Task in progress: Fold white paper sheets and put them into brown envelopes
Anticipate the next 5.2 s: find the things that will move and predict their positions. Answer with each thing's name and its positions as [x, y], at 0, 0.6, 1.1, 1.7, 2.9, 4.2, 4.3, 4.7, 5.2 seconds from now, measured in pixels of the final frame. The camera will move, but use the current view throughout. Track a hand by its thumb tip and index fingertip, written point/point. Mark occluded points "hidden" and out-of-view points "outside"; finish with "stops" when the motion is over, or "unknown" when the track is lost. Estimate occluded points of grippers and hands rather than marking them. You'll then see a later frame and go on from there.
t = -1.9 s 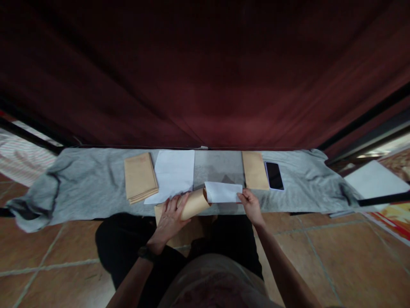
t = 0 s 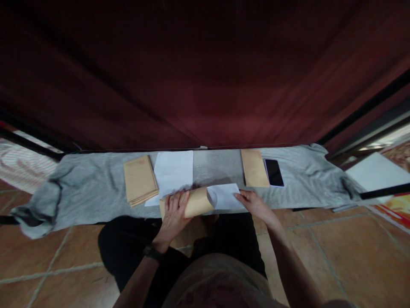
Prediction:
brown envelope: [186, 204] [192, 203] [193, 203] [197, 201] [200, 201] [213, 176] [213, 175] [212, 175] [209, 179]
left hand: [190, 212]/[188, 193] [194, 211]/[194, 193] [193, 212]/[195, 195] [198, 212]/[200, 193] [203, 210]/[205, 193] [215, 188]/[213, 186] [213, 186]/[211, 183] [213, 195]/[198, 184] [203, 200]/[200, 185]
right hand: [235, 195]/[240, 204] [220, 200]/[218, 205] [220, 195]/[218, 204] [221, 192]/[218, 198] [223, 199]/[224, 190] [225, 191]/[227, 193] [224, 190]/[226, 192] [219, 191]/[220, 193] [219, 203]/[217, 204]

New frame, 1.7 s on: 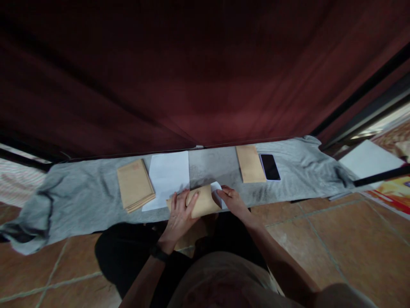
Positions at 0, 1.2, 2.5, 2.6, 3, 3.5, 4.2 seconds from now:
brown envelope: [194, 202] [198, 202] [209, 176] [210, 174] [208, 174] [205, 178] [206, 178]
left hand: [197, 213]/[197, 194] [201, 211]/[202, 193] [212, 187]/[210, 186] [210, 186]/[208, 183] [211, 195]/[195, 184] [201, 200]/[196, 185] [200, 197]/[199, 189]
right hand: [218, 191]/[215, 198] [220, 198]/[221, 188] [222, 190]/[225, 191] [221, 189]/[224, 191] [216, 190]/[218, 192] [217, 202]/[215, 203] [215, 206]/[210, 197]

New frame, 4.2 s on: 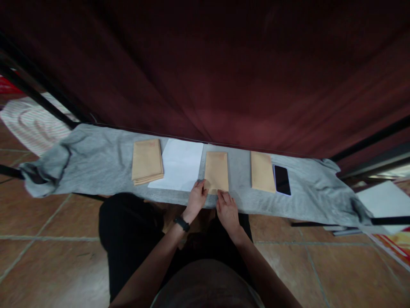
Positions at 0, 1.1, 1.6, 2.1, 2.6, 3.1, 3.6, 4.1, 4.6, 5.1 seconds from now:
left hand: [205, 189]/[207, 181] [207, 188]/[208, 188] [205, 189]/[208, 187] [205, 187]/[204, 182] [206, 187]/[205, 182] [207, 189]/[205, 182] [208, 191]/[212, 185] [208, 191]/[213, 187] [213, 184]/[215, 178] [222, 162]/[224, 155]
right hand: [219, 202]/[216, 192] [217, 186]/[216, 189] [216, 190]/[213, 192] [215, 188]/[211, 191] [225, 197]/[223, 192] [221, 192]/[219, 184] stops

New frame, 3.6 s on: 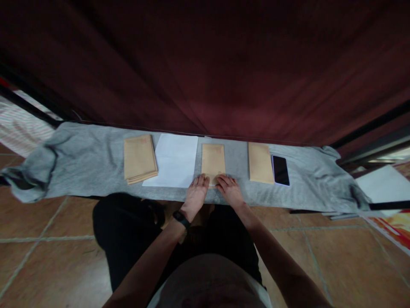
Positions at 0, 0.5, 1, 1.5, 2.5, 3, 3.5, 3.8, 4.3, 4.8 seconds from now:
left hand: [204, 187]/[208, 180] [204, 186]/[209, 181] [209, 179]/[211, 172] [218, 155]/[220, 148] [219, 175]/[224, 166] [218, 192]/[222, 179] [217, 200]/[219, 184] [218, 203]/[219, 184] [218, 204]/[219, 185] [215, 203]/[217, 189]
right hand: [218, 186]/[216, 180] [218, 185]/[216, 180] [218, 185]/[216, 180] [219, 184]/[215, 179] [221, 184]/[216, 181] [223, 183]/[219, 182] [220, 177]/[215, 171] [211, 167]/[207, 159] [207, 169]/[203, 159] [207, 181]/[201, 175]

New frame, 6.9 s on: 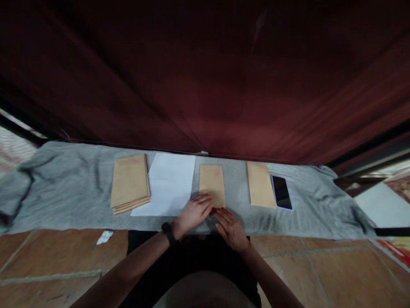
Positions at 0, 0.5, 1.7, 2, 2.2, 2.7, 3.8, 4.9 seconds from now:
left hand: [212, 206]/[217, 200] [222, 189]/[226, 181] [210, 219]/[214, 213] [210, 218]/[213, 214] [209, 218]/[212, 216] [208, 219]/[212, 216] [221, 187]/[223, 177] [222, 196]/[224, 185]
right hand: [217, 225]/[210, 213] [215, 227]/[210, 216] [224, 218]/[219, 215] [222, 220]/[218, 216] [223, 220]/[218, 215] [223, 220]/[217, 213] [220, 221]/[214, 211] [221, 221]/[215, 210]

